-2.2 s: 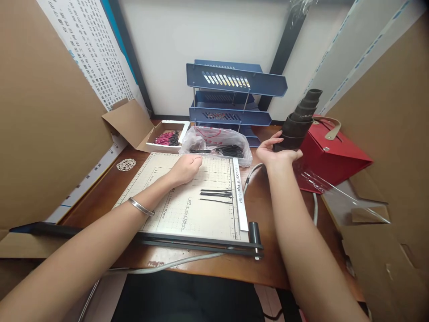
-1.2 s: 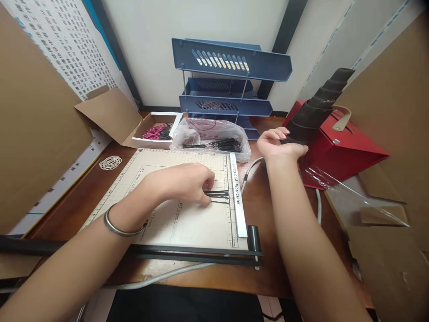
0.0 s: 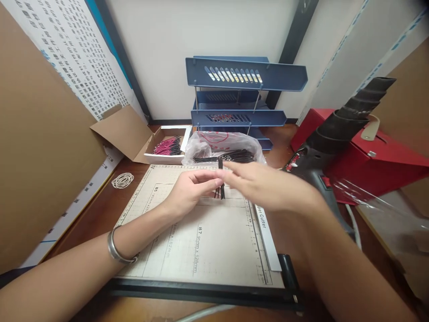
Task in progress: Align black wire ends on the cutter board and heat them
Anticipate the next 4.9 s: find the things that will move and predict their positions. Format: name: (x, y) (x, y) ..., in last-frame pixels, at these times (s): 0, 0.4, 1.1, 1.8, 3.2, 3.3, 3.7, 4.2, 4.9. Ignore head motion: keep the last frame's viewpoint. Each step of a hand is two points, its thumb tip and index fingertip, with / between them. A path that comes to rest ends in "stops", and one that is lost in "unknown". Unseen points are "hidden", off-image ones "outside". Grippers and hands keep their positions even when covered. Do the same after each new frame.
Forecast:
bunch of short black wires: (221, 178) (215, 174) (217, 176) (212, 173) (211, 169) (210, 169) (213, 169) (212, 169) hidden
left hand: (225, 180)/(223, 180) (224, 177)/(220, 178) (219, 181)/(224, 189) (218, 176)/(221, 179) (216, 173)/(210, 173) (215, 173)/(210, 172) (215, 174)/(215, 170) (217, 176)/(212, 172) unknown
right hand: (216, 172)/(227, 186) (203, 167)/(209, 176) (204, 166)/(210, 194) (201, 163)/(194, 176) (208, 166)/(210, 171) (209, 166)/(211, 171) (212, 168)/(213, 171) (210, 167)/(211, 171) (248, 126)/(247, 142)

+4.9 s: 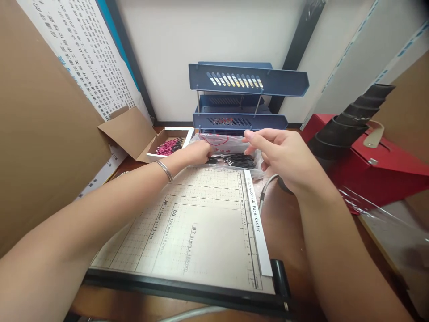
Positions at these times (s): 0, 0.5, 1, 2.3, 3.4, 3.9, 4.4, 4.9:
right hand: (242, 130)/(243, 146) (262, 121)/(261, 139) (272, 117)/(267, 136) (269, 117)/(265, 141) (265, 121)/(264, 145) (268, 120)/(266, 145) (275, 117)/(272, 141) (280, 117)/(272, 137)

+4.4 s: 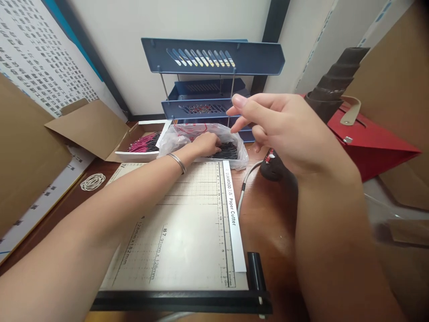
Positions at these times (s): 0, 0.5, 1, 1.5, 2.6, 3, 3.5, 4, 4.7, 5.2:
bunch of short black wires: hidden hidden (214, 146) (198, 198) (197, 205) stops
left hand: (220, 151)/(219, 151) (218, 148)/(219, 149) (211, 147)/(212, 149) (195, 197)/(200, 202) (194, 203)/(196, 205) (195, 203)/(197, 205) (195, 200)/(197, 203) (196, 203)/(201, 206) stops
right hand: (229, 95)/(234, 126) (235, 95)/(235, 121) (233, 96)/(234, 124) (208, 185)/(204, 186) (218, 198)/(211, 201) (221, 198)/(217, 200) (220, 199)/(218, 200) (221, 205)/(221, 204) (223, 203)/(223, 201) (224, 200)/(224, 199)

